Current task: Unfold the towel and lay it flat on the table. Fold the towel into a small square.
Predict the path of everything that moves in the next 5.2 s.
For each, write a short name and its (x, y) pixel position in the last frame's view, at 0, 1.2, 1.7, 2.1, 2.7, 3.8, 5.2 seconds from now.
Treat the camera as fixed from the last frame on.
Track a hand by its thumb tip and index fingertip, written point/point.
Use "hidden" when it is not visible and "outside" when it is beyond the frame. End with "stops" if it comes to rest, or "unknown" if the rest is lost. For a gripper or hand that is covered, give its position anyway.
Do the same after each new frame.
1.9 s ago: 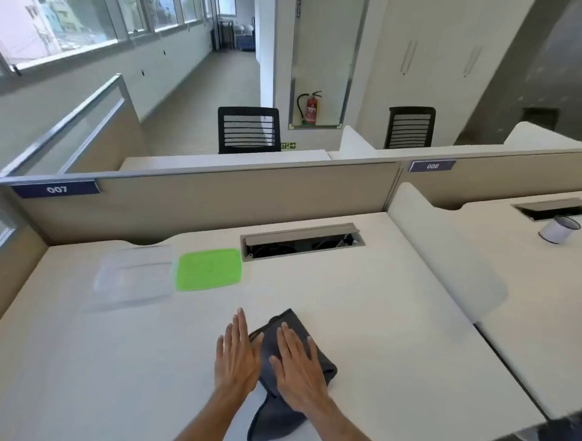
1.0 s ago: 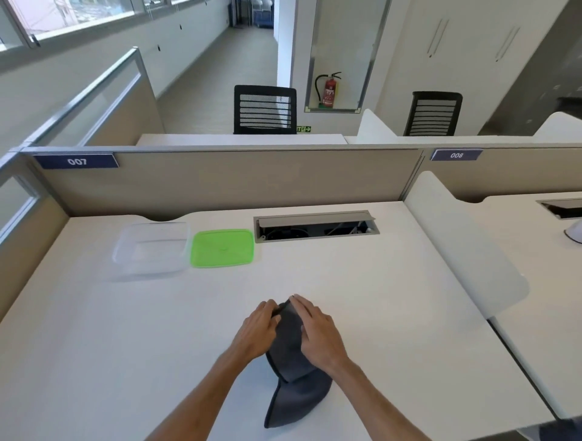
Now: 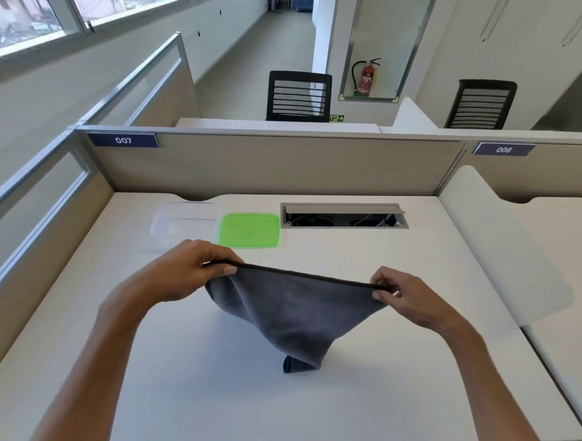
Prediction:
gray and green towel: (293, 309) (297, 280) (294, 333) (294, 332) (291, 305) (288, 289) (292, 290)
left hand: (232, 266)/(244, 266) (228, 298)/(231, 294) (233, 409)/(242, 381) (233, 418)/(248, 386) (245, 302)/(246, 301) (250, 258)/(241, 246) (293, 327)/(298, 303)
right hand: (378, 295)/(376, 294) (380, 294)/(377, 289) (361, 414)/(349, 390) (342, 410)/(329, 389) (346, 308)/(342, 302) (341, 268)/(337, 264) (343, 307)/(353, 319)

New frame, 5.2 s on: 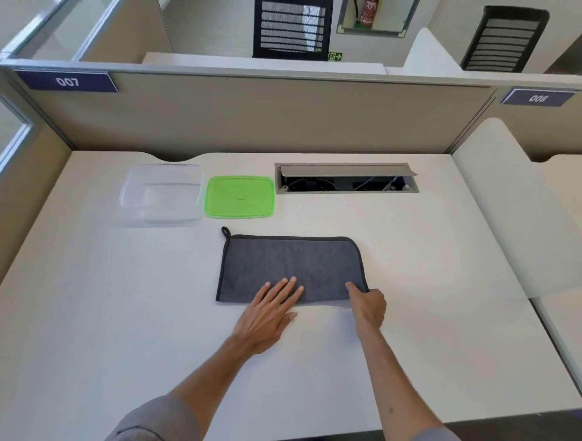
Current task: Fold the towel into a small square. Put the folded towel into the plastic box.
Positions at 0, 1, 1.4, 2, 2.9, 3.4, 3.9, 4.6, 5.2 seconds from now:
gray and green towel: (291, 268) (256, 267) (254, 266) (256, 268) (280, 253) (252, 253) (167, 183) (159, 170) (159, 183)
left hand: (294, 311)/(299, 284) (233, 261)/(232, 252) (223, 267)/(219, 244) (276, 269)/(286, 247) (259, 239)/(261, 233) (227, 239)/(228, 234) (141, 173)/(143, 169) (136, 166)/(135, 154) (135, 183)/(125, 178)
right hand: (349, 285)/(358, 297) (277, 305)/(265, 272) (252, 306)/(264, 274) (270, 286)/(290, 298) (302, 247)/(308, 246) (285, 253)/(289, 245) (203, 181)/(208, 172) (190, 172)/(193, 164) (194, 193)/(199, 176)

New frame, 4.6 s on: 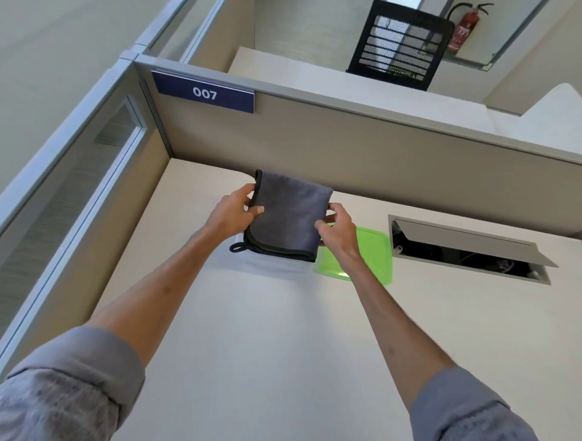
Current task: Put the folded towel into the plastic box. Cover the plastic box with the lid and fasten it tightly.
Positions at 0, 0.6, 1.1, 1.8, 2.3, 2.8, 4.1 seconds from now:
gray and green towel: (286, 216) (281, 230) (281, 232) (283, 241) stops
green plastic lid: (358, 255) (358, 255) (358, 255) (358, 255) (359, 252) (360, 267) (288, 233)
left hand: (261, 206)/(257, 189) (253, 223)/(239, 214) (265, 204)/(266, 183) (258, 223)/(264, 213) (271, 228)/(268, 216) (314, 289)/(336, 268) (259, 213)/(250, 201)
right hand: (319, 225)/(321, 213) (314, 246)/(323, 228) (307, 217)/(311, 195) (317, 232)/(309, 226) (353, 276)/(344, 259) (356, 292)/(348, 287) (330, 228)/(328, 237)

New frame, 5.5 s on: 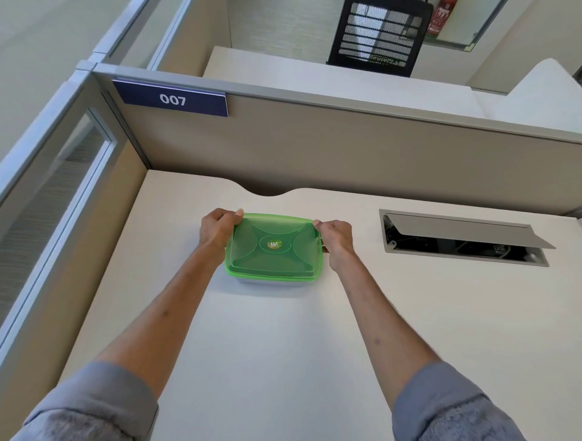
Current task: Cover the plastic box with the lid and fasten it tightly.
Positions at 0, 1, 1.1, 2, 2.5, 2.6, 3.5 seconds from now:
green plastic lid: (275, 246) (274, 252) (273, 252) (286, 254) (284, 253) (284, 253) (300, 255)
clear plastic box: (274, 255) (274, 260) (273, 261) (285, 263) (284, 262) (284, 262) (300, 265)
left hand: (240, 212)/(237, 219) (258, 270)/(229, 270) (274, 273)/(235, 270) (236, 266)/(232, 268) (240, 263)/(236, 261) (240, 263)/(236, 261) (254, 259)/(250, 241)
right hand: (316, 223)/(320, 232) (313, 272)/(315, 283) (312, 272)/(313, 283) (326, 273)/(319, 291) (260, 278)/(252, 289) (264, 275)/(254, 293) (345, 267)/(346, 263)

